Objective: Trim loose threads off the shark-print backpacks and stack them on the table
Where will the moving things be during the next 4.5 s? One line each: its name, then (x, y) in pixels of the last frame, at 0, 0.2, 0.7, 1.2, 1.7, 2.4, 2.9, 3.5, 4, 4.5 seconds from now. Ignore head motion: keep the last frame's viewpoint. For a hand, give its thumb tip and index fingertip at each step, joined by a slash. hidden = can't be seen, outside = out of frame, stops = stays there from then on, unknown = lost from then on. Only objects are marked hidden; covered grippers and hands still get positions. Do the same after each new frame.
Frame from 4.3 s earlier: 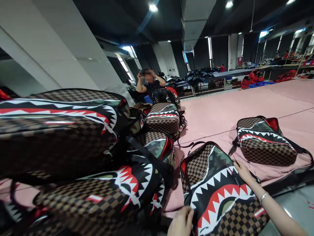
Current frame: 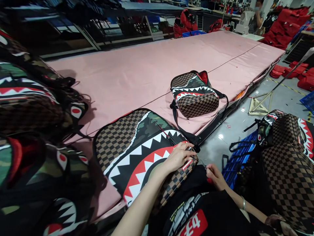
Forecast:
red-handled thread snips: (207, 174) (204, 173) (202, 170) (199, 169) (197, 179) (192, 183) (192, 181) (201, 153) stops
left hand: (193, 157)/(198, 156) (194, 155)/(194, 159) (193, 156)/(194, 158) (192, 150)/(192, 153) (175, 168)/(177, 171) (178, 168)/(181, 173) (172, 170)/(174, 173) (196, 192)/(201, 182) stops
right hand: (207, 170)/(206, 170) (202, 170)/(204, 172) (200, 170)/(202, 171) (198, 164)/(200, 168) (199, 174)/(194, 182) (191, 174)/(187, 183) (192, 173)/(188, 180) (201, 155)/(199, 153) (200, 155)/(198, 155) (201, 153)/(200, 153)

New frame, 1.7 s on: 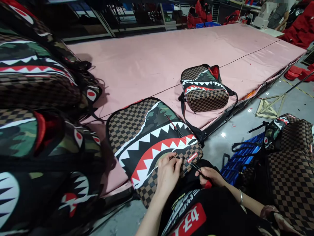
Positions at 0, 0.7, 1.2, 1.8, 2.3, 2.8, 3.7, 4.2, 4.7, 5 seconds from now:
red-handled thread snips: (200, 173) (195, 176) (195, 174) (206, 148) (205, 148) (206, 148) (205, 147) (206, 148) (205, 147) (204, 150)
left hand: (180, 159)/(181, 163) (183, 160)/(185, 165) (177, 161)/(178, 164) (198, 186)/(205, 176) (199, 184)/(205, 178) stops
right hand: (202, 169)/(197, 176) (195, 167)/(190, 175) (196, 166)/(192, 172) (206, 151)/(204, 148) stops

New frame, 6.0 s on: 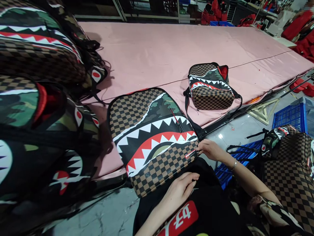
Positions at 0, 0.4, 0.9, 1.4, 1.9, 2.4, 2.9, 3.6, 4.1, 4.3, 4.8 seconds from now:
red-handled thread snips: (198, 151) (196, 152) (195, 153) (193, 153) (206, 144) (205, 143) (205, 143) (204, 143) stops
right hand: (200, 151)/(197, 151) (199, 153)/(195, 153) (199, 152)/(195, 153) (198, 154)/(194, 154) (207, 146)/(205, 146) (206, 145)/(204, 146) (205, 146)/(203, 147) (203, 146)/(202, 147) (202, 147)/(201, 147) (204, 146)/(202, 147) (201, 148)/(199, 148)

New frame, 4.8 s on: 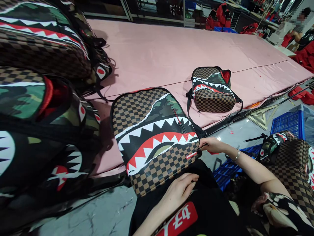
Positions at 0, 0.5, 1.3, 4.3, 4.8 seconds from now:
red-handled thread snips: (203, 146) (202, 146) (198, 148) (183, 104) (192, 120)
right hand: (202, 149)/(200, 149) (202, 149)/(200, 150) (197, 151)/(196, 152) (182, 103)/(183, 103) unknown

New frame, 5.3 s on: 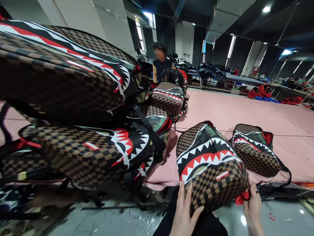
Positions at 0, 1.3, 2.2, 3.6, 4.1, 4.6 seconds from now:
checkered shark-print backpack: (211, 167) (214, 168) (216, 168) stops
red-handled thread snips: (243, 197) (219, 204) (206, 198) (203, 192) (205, 185) (194, 168)
left hand: (194, 204)/(191, 185) (188, 187)/(186, 174) (192, 190)/(190, 193) (188, 191)/(188, 194) (185, 191)/(185, 188) unknown
right hand: (249, 182)/(242, 180) (213, 205)/(213, 198) (204, 202)/(204, 199) (199, 196)/(198, 191) (199, 177)/(200, 179) (190, 173)/(193, 173)

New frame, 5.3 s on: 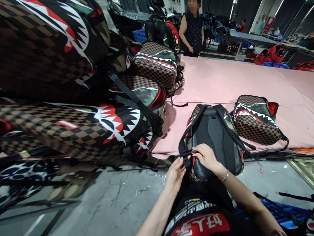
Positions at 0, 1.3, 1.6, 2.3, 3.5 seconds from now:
red-handled thread snips: (191, 153) (221, 160) (218, 167) (196, 173) (200, 171)
right hand: (194, 153)/(192, 151) (221, 156)/(221, 153) (217, 163)/(217, 160) (195, 175)/(192, 173) (199, 173)/(197, 171)

